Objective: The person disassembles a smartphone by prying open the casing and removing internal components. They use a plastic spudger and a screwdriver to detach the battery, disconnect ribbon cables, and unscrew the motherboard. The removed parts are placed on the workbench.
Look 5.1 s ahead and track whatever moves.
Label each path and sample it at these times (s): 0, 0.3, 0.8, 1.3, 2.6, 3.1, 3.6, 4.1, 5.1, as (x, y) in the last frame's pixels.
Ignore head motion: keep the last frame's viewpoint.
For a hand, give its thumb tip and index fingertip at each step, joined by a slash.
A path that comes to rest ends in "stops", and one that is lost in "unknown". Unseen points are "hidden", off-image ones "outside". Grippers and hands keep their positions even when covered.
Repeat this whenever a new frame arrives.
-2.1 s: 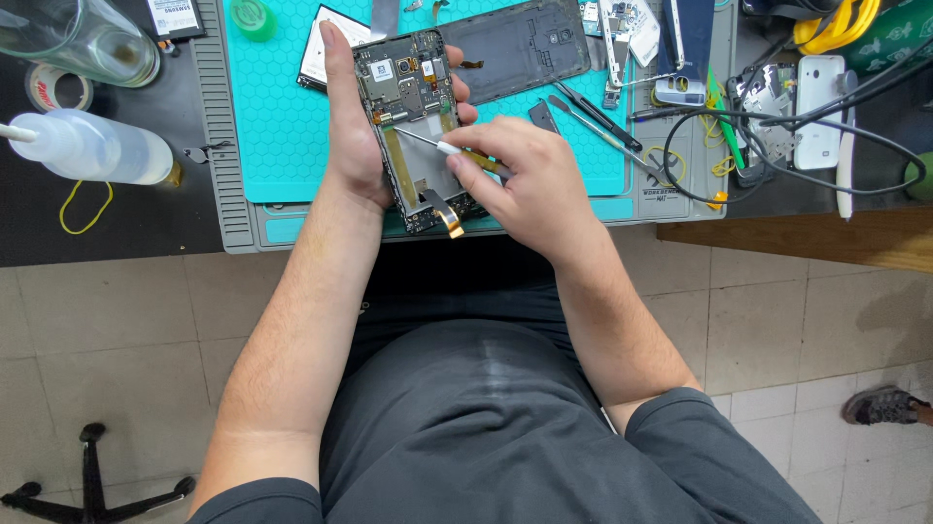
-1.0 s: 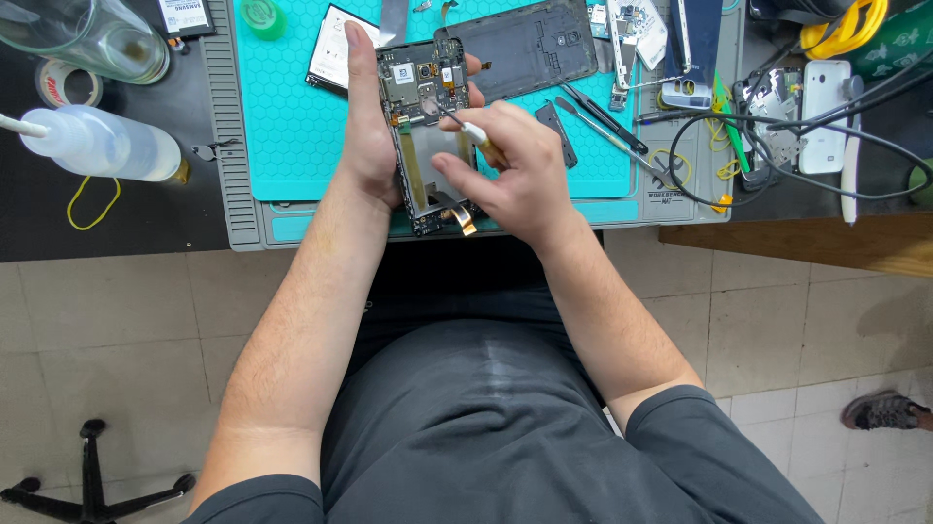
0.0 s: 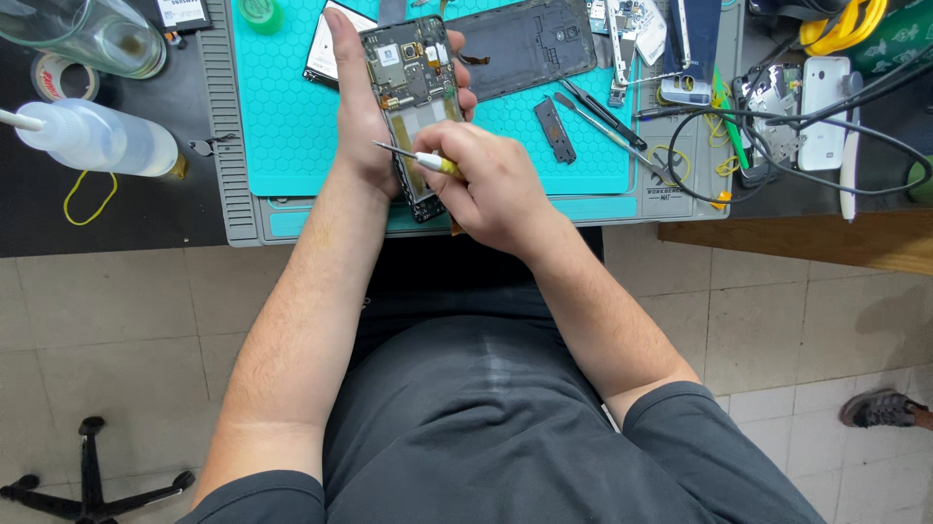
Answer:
opened smartphone chassis: (420, 116) (422, 121) (422, 124) (428, 126) (422, 126) (429, 130) (434, 138) stops
yellow and white screwdriver: (432, 162) (489, 141) (514, 117) (477, 126) (517, 141) (511, 131) (511, 132) (539, 110) (458, 65)
left hand: (324, 19)/(458, 46) (333, 24)/(468, 49) (332, 24)/(471, 55) (345, 28)/(478, 61) (335, 27)/(474, 59) (345, 22)/(482, 65) (359, 32)/(489, 78) (369, 34)/(489, 80) (376, 34)/(479, 99)
right hand: (425, 166)/(425, 157) (466, 145)/(466, 144) (478, 139)/(488, 130) (480, 124)/(468, 114) (497, 145)/(506, 140) (501, 139)/(503, 137) (498, 138)/(503, 137) (489, 130)/(505, 112) (450, 106)/(458, 77)

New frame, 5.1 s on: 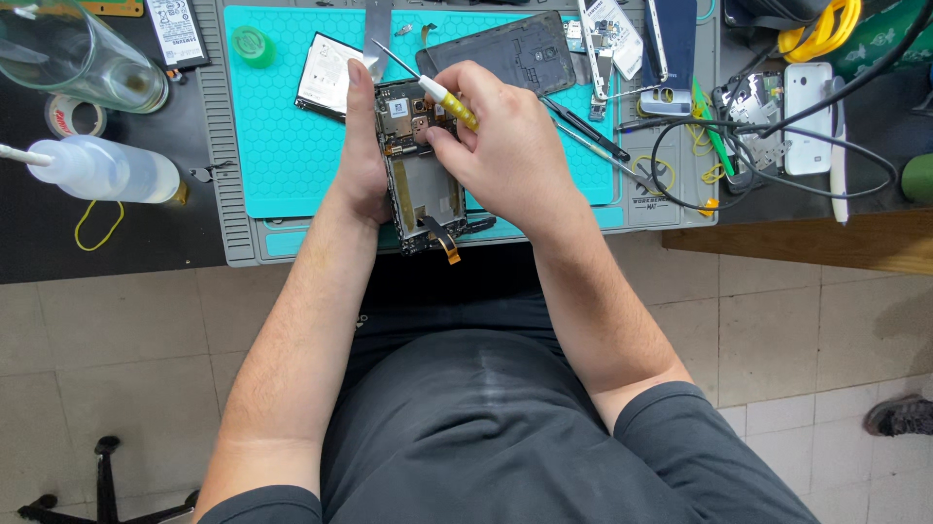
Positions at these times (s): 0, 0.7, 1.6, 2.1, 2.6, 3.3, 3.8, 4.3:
opened smartphone chassis: (418, 164) (419, 163) (420, 164) (421, 163) (399, 151) (408, 155) (413, 161) (423, 165)
yellow and white screwdriver: (436, 92) (446, 84) (446, 73) (461, 89) (559, 14) (531, 42) (498, 121) (481, 139)
tiny phone camera module: hidden hidden hidden hidden (524, 39) (463, 25) stops
left hand: (356, 68)/(458, 122) (350, 68)/(444, 101) (358, 68)/(462, 115) (359, 64)/(443, 108) (309, 56)/(440, 81) (324, 54)/(453, 88) (338, 57)/(460, 96) (359, 64)/(475, 105)
right hand: (431, 130)/(437, 103) (439, 129)/(435, 105) (430, 130)/(445, 103) (437, 124)/(443, 124) (535, 48)/(537, 53) (494, 67)/(496, 72) (463, 137)/(469, 117) (438, 154)/(456, 126)

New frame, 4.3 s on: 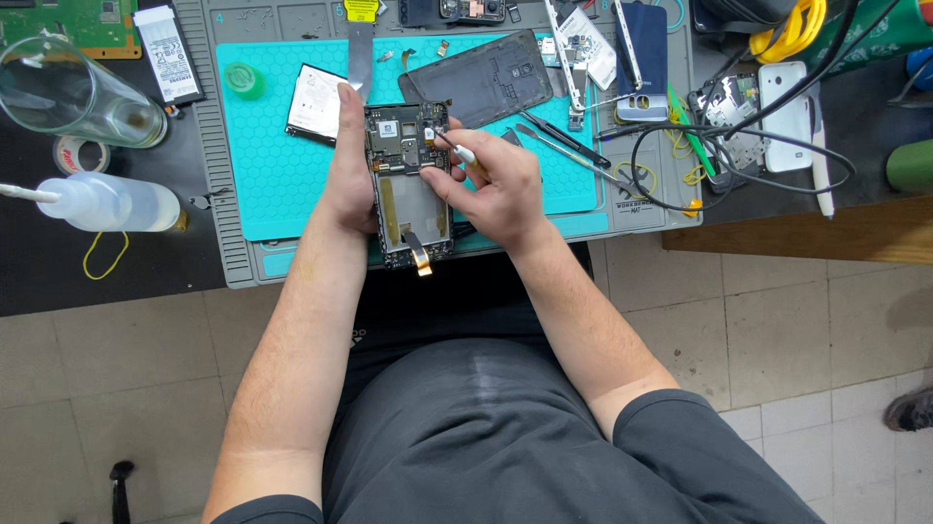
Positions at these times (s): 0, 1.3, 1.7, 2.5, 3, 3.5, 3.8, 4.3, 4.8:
yellow and white screwdriver: (465, 154) (412, 138) (412, 134) (410, 121) (394, 141) (381, 136) (394, 130) (485, 130) (484, 185)
left hand: (344, 91)/(457, 122) (339, 94)/(444, 138) (338, 96)/(450, 149) (334, 94)/(448, 139) (333, 89)/(444, 125) (357, 90)/(454, 141) (358, 86)/(455, 129) stops
right hand: (425, 171)/(440, 143) (411, 177)/(416, 133) (411, 174)/(419, 132) (413, 174)/(396, 113) (424, 163)/(382, 127) (448, 153)/(382, 118) (409, 163)/(403, 99) (486, 142)/(500, 135) (491, 190)/(479, 184)

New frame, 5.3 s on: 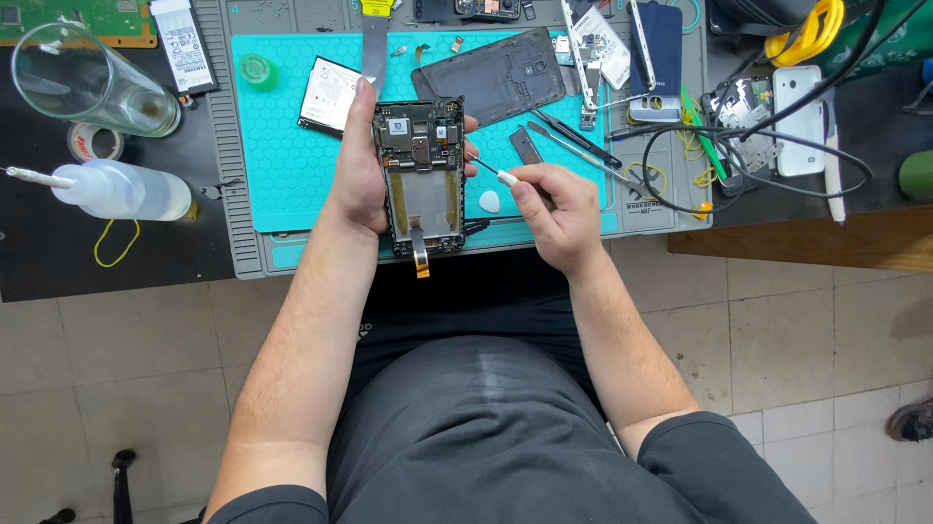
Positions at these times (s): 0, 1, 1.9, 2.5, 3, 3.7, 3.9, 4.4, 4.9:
opened smartphone chassis: (421, 175) (426, 176) (426, 175) (427, 173) (427, 174) (430, 178) (431, 178) (431, 180) (434, 197)
yellow and white screwdriver: (509, 179) (499, 183) (504, 153) (501, 149) (495, 154) (502, 130) (503, 129) (503, 129) (503, 143)
left hand: (366, 84)/(468, 117) (369, 87)/(473, 124) (368, 84)/(474, 122) (369, 84)/(472, 117) (370, 85)/(474, 119) (374, 88)/(479, 129) (376, 88)/(481, 132) (376, 91)/(480, 133) (371, 144)/(481, 148)
right hand: (515, 183)/(504, 180) (505, 188)/(499, 186) (508, 160)/(508, 148) (509, 157)/(508, 148) (499, 165)/(496, 153) (502, 138)/(505, 121) (498, 128)/(506, 128) (498, 131)/(508, 126) (492, 149)/(505, 136)

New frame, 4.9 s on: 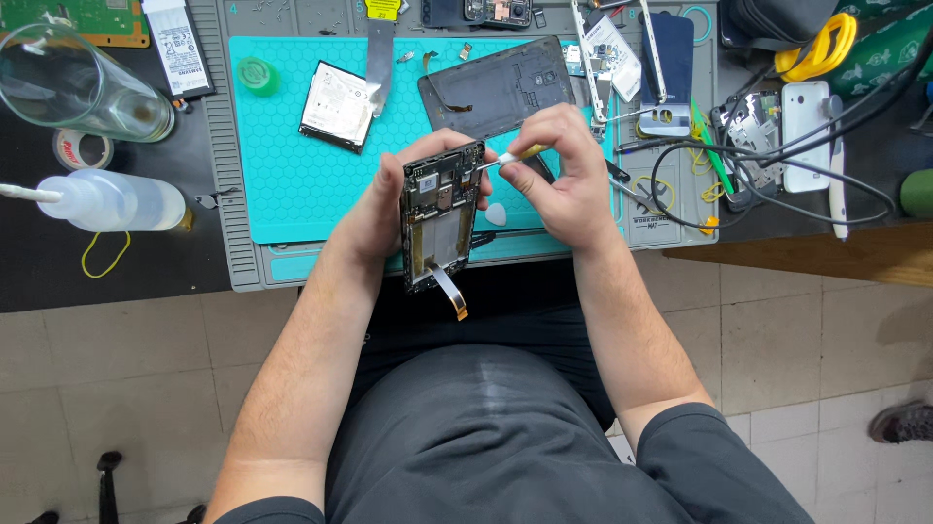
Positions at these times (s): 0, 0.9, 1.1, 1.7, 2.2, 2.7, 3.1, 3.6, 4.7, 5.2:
opened smartphone chassis: (440, 214) (433, 197) (433, 198) (433, 190) (425, 185) (425, 184) (427, 186) (428, 186) (428, 196) (441, 206)
yellow and white screwdriver: (510, 157) (521, 144) (523, 143) (513, 153) (507, 158) (508, 140) (470, 167) (459, 169) (497, 179) (506, 180)
left hand: (378, 162)/(489, 162) (367, 115)/(474, 146) (368, 115)/(477, 146) (363, 104)/(479, 131) (353, 101)/(470, 125) (357, 99)/(468, 123) (357, 98)/(459, 86) (361, 99)/(460, 98) (364, 125)/(477, 110) (406, 157)/(495, 131)
right hand: (499, 163)/(513, 150) (515, 144)/(530, 137) (518, 144)/(530, 138) (524, 151)/(516, 159) (515, 155)/(509, 164) (512, 154)/(508, 141) (481, 182)/(466, 150) (460, 179)/(462, 171) (498, 181)/(484, 167) (509, 182)/(515, 182)

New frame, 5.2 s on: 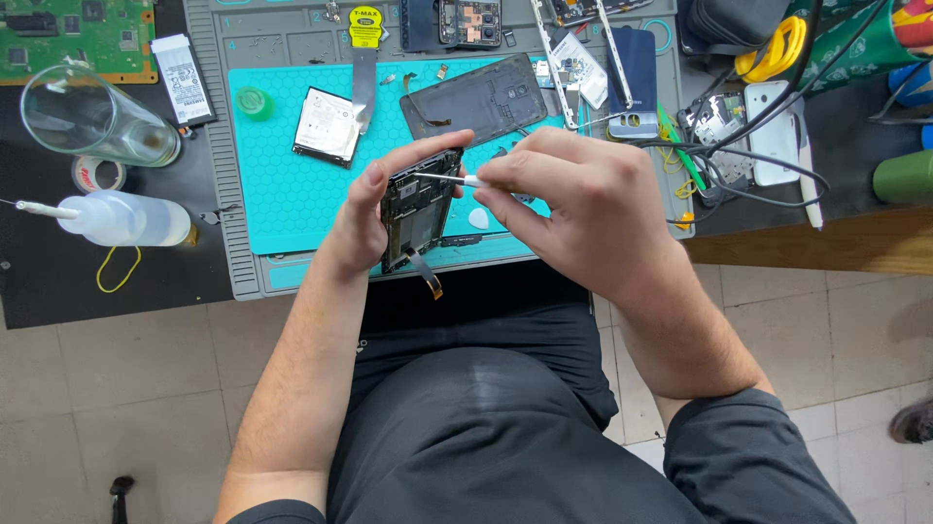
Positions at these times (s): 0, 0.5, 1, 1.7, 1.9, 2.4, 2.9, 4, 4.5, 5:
opened smartphone chassis: (420, 208) (435, 216) (459, 224) (489, 235) (493, 238) (494, 244) (494, 244) (490, 233) (501, 242) (402, 180)
yellow and white screwdriver: (474, 180) (465, 183) (505, 177) (519, 178) (522, 175) (520, 176) (522, 174) hidden (527, 192) (470, 113)
left hand: (381, 163)/(469, 139) (418, 181)/(494, 159) (444, 210)/(506, 200) (466, 231)/(528, 218) (473, 233)/(531, 219) (472, 241)/(531, 228) (474, 243)/(533, 230) (470, 229)/(514, 216) (477, 239)/(529, 223) (337, 103)/(428, 87)
right hand: (477, 182)/(483, 181) (546, 154)/(558, 208) (499, 155)/(583, 165) (525, 187)/(561, 173) (519, 193)/(552, 171) (514, 203)/(534, 188) (519, 202)/(536, 192) (493, 166)/(590, 182) (514, 207)/(560, 195) (468, 114)/(479, 126)

